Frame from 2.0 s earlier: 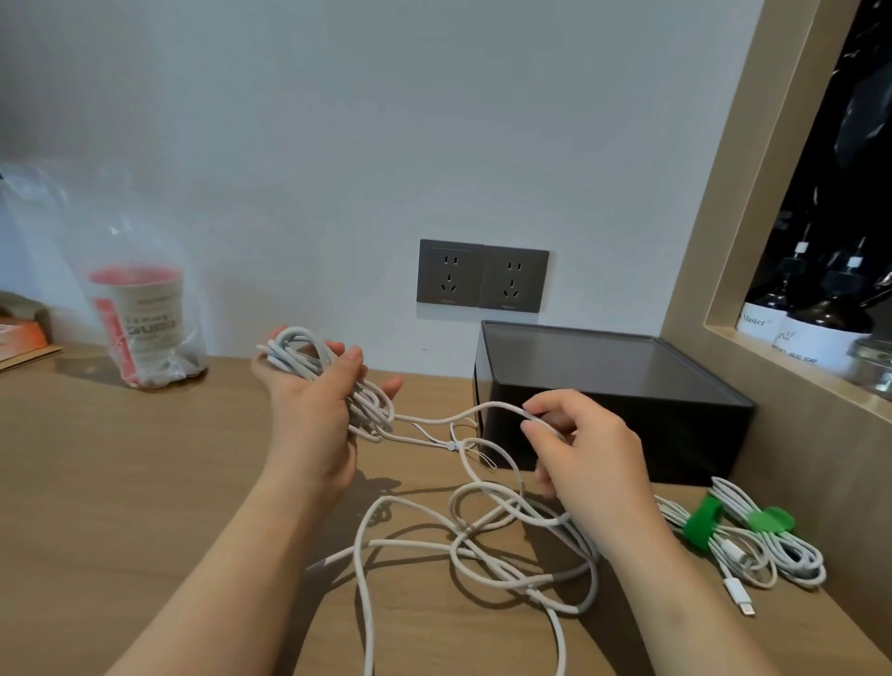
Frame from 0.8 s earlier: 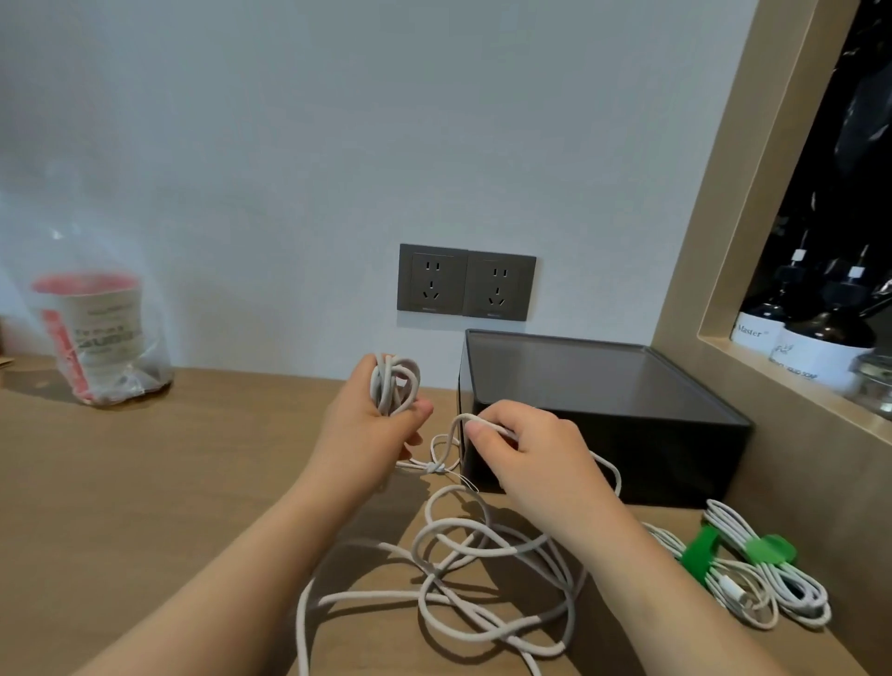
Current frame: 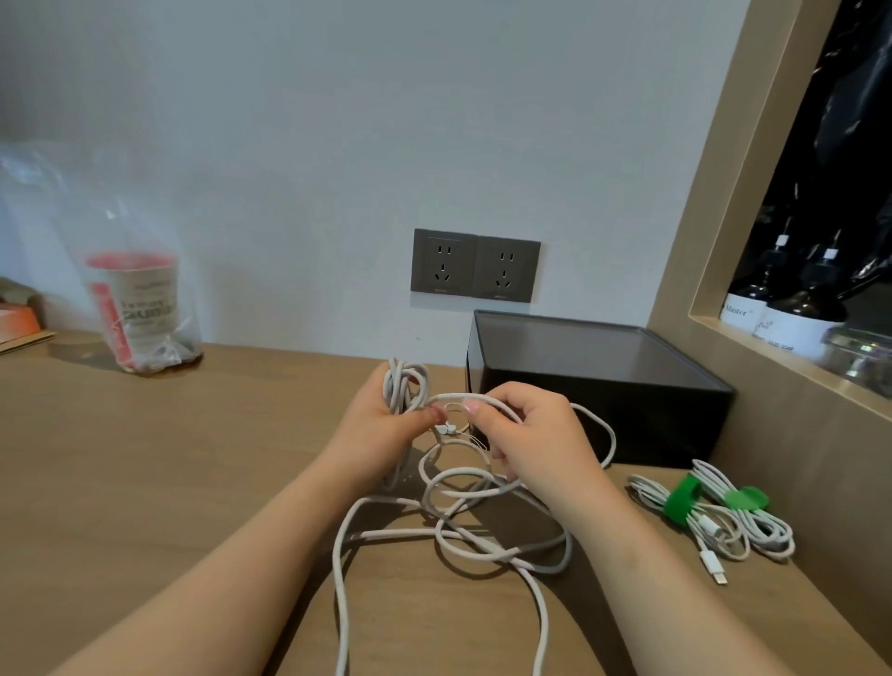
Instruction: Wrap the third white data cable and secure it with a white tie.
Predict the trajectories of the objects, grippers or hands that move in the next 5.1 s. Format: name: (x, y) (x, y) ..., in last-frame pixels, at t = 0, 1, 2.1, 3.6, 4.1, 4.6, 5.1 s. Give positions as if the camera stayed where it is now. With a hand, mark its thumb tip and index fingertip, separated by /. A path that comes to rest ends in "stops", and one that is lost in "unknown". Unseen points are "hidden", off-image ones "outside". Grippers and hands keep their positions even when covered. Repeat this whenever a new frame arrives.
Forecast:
long white data cable: (406, 393) (425, 417) (422, 421) (394, 393) (393, 388) (386, 374) (368, 367)
left hand: (448, 407)/(432, 385) (454, 463)/(458, 432) (452, 455)/(452, 443) (429, 403)/(408, 415) (433, 397)/(433, 401) (421, 379)/(407, 391) (409, 372)/(390, 382)
right hand: (466, 394)/(463, 415) (554, 333)/(550, 343) (507, 369)/(490, 377) (504, 353)/(511, 374) (484, 373)/(473, 375) (492, 371)/(484, 389) (493, 361)/(483, 365)

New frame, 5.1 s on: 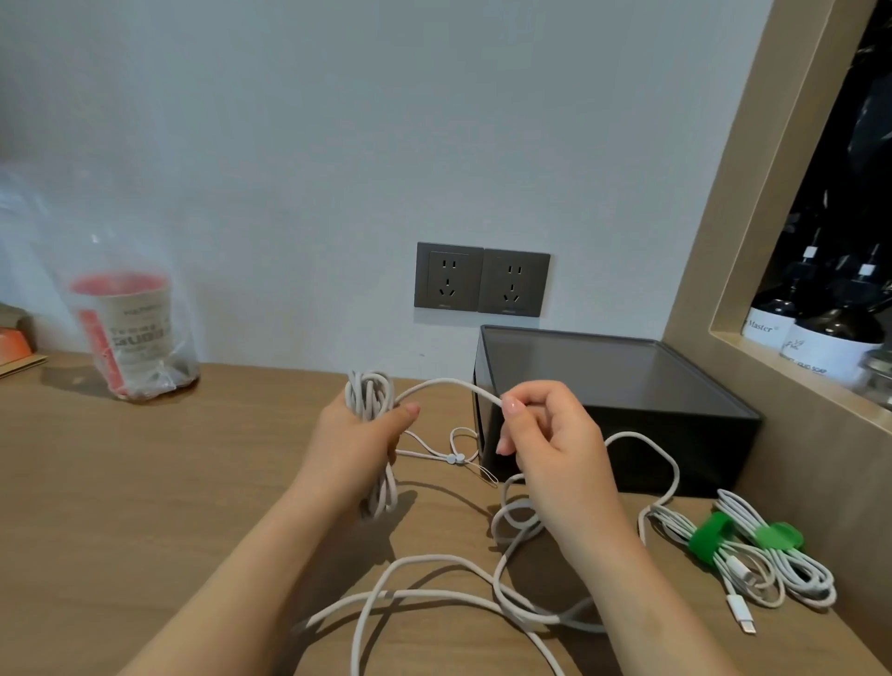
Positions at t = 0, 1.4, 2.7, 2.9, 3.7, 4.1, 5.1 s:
long white data cable: (371, 404) (371, 429) (342, 433) (351, 434) (351, 435) (344, 432) (428, 451)
left hand: (414, 404)/(394, 417) (366, 362)/(377, 392) (371, 375)/(357, 389) (387, 378)/(373, 387) (388, 384)/(378, 377) (381, 378)/(374, 379) (476, 485)/(473, 461)
right hand: (506, 397)/(494, 403) (417, 476)/(420, 476) (515, 460)/(515, 418) (454, 465)/(432, 423) (488, 521)/(490, 451) (470, 468)/(484, 493) (483, 431)/(469, 445)

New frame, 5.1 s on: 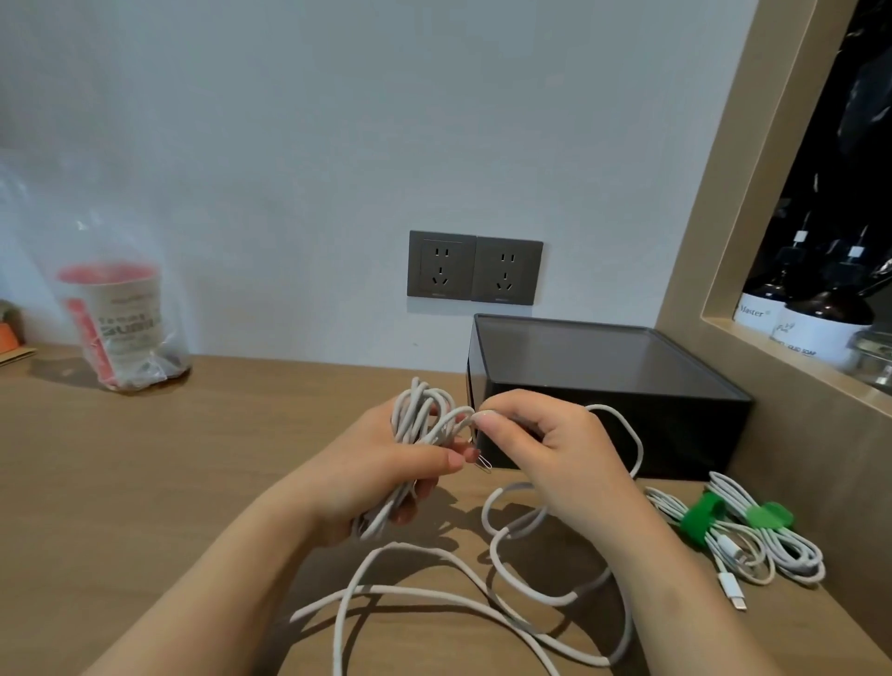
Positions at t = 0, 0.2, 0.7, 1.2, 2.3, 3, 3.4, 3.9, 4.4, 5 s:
long white data cable: (420, 432) (423, 435) (388, 399) (339, 415) (379, 427) (365, 427) (369, 427) (325, 412) (320, 408) (364, 420)
left hand: (468, 465)/(465, 443) (474, 467)/(468, 450) (418, 396)/(414, 396) (350, 360)/(341, 365) (405, 341)/(375, 361) (392, 379)/(363, 361) (384, 367)/(377, 366) (322, 324)/(355, 352) (332, 329)/(346, 349) (388, 363)/(370, 322)
right hand: (474, 412)/(461, 426) (474, 412)/(491, 432) (488, 432)/(511, 446) (558, 403)/(551, 416) (429, 436)/(424, 444) (411, 470)/(402, 473) (409, 478)/(393, 482) (475, 452)/(511, 482) (584, 368)/(569, 390) (502, 439)/(499, 466)

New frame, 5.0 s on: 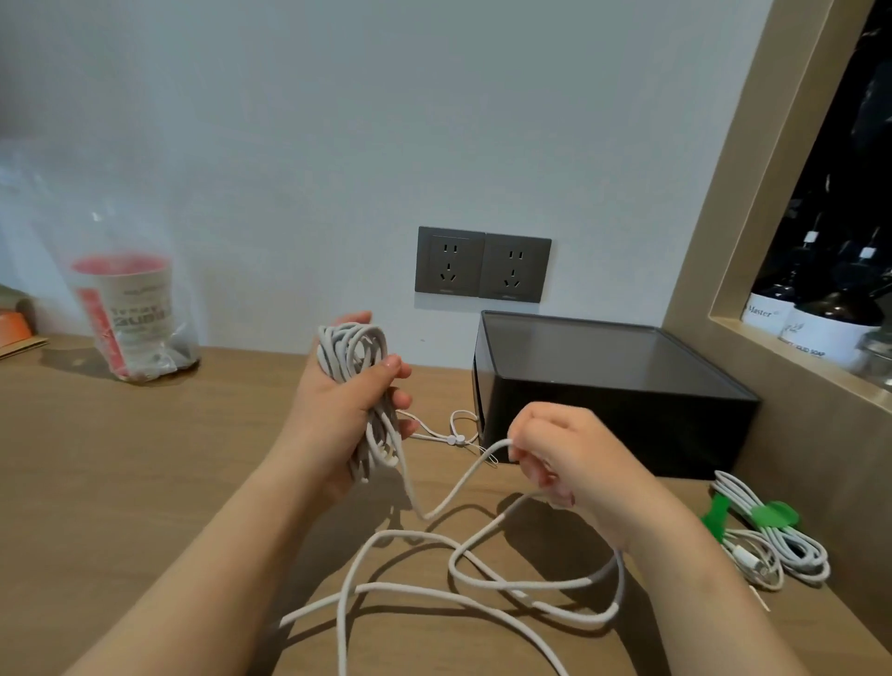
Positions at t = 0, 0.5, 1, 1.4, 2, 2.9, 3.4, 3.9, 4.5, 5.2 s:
long white data cable: (374, 413) (382, 417) (392, 416) (373, 421) (383, 424) (399, 453) (418, 422) (429, 436) (390, 440) (388, 431)
left hand: (398, 357)/(382, 316) (387, 348)/(369, 337) (398, 366)/(398, 348) (367, 355)/(349, 354) (389, 357)/(365, 347) (445, 416)/(438, 369) (467, 436)/(456, 391) (476, 453)/(470, 406) (407, 372)/(387, 343) (390, 367)/(361, 353)
right hand: (510, 434)/(507, 460) (404, 444)/(434, 424) (414, 458)/(403, 423) (468, 388)/(452, 426) (390, 479)/(404, 468) (450, 428)/(444, 449) (476, 400)/(460, 437) (483, 385)/(479, 415) (398, 456)/(423, 441) (379, 477)/(388, 451)

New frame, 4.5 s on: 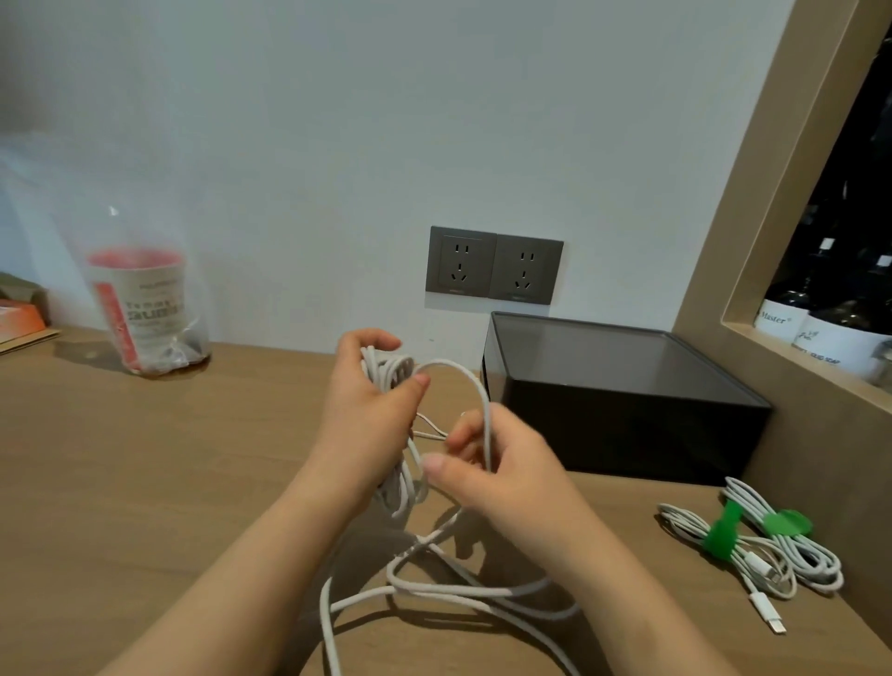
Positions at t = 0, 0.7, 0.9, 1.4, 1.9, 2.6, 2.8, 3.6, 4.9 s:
long white data cable: (404, 439) (401, 431) (413, 427) (413, 431) (413, 430) (427, 428) (423, 427) (403, 438) (346, 390)
left hand: (421, 372)/(402, 342) (404, 367)/(376, 352) (404, 366)/(396, 366) (409, 369)/(418, 381) (409, 384)/(402, 379) (450, 394)/(463, 401) (454, 405)/(474, 404) (447, 374)/(436, 369) (335, 329)/(341, 340)
right hand: (413, 455)/(437, 441) (393, 476)/(402, 450) (419, 473)/(416, 451) (427, 485)/(421, 453) (426, 468)/(416, 423) (434, 453)/(420, 426) (431, 452)/(415, 418) (519, 386)/(512, 396) (512, 403)/(505, 417)

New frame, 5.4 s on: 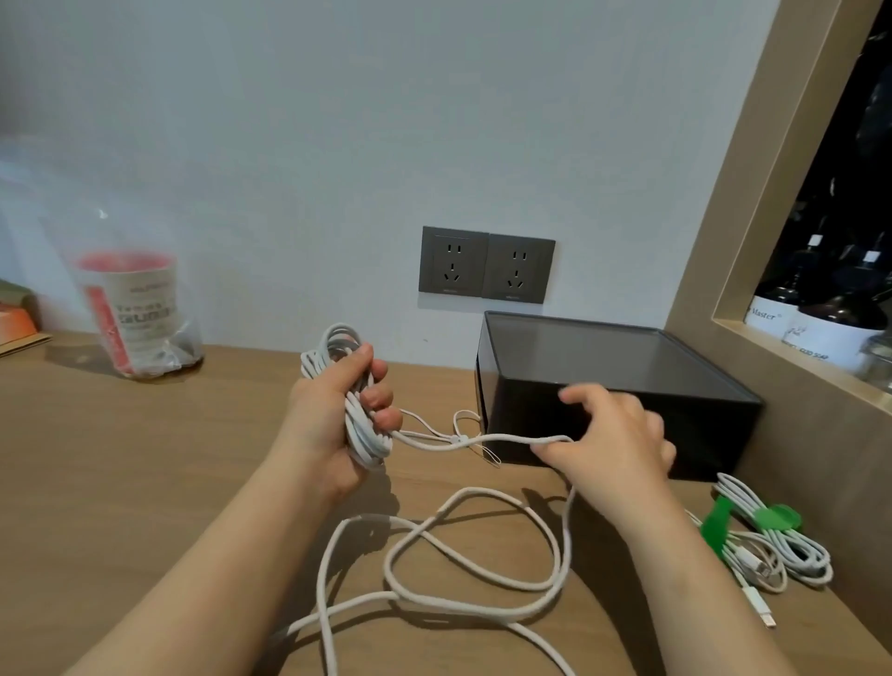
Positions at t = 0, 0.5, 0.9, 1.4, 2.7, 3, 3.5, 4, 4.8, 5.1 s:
long white data cable: (357, 407) (343, 403) (348, 403) (353, 407) (443, 469) (469, 461) (461, 459) (466, 450) (484, 438) (415, 415)
left hand: (367, 339)/(374, 365) (359, 336)/(365, 361) (374, 336)/(381, 360) (373, 347)/(378, 370) (507, 451)/(498, 428) (532, 430)/(523, 414) (539, 441)/(542, 449) (511, 451)/(517, 408) (532, 441)/(516, 432) (455, 377)/(438, 388)
right hand: (538, 430)/(555, 386) (525, 431)/(549, 455) (600, 375)/(600, 405) (467, 439)/(484, 465) (522, 391)/(516, 410) (557, 377)/(547, 402) (553, 409)/(542, 439) (530, 403)/(518, 421) (529, 404)/(528, 417) (586, 389)/(544, 398)

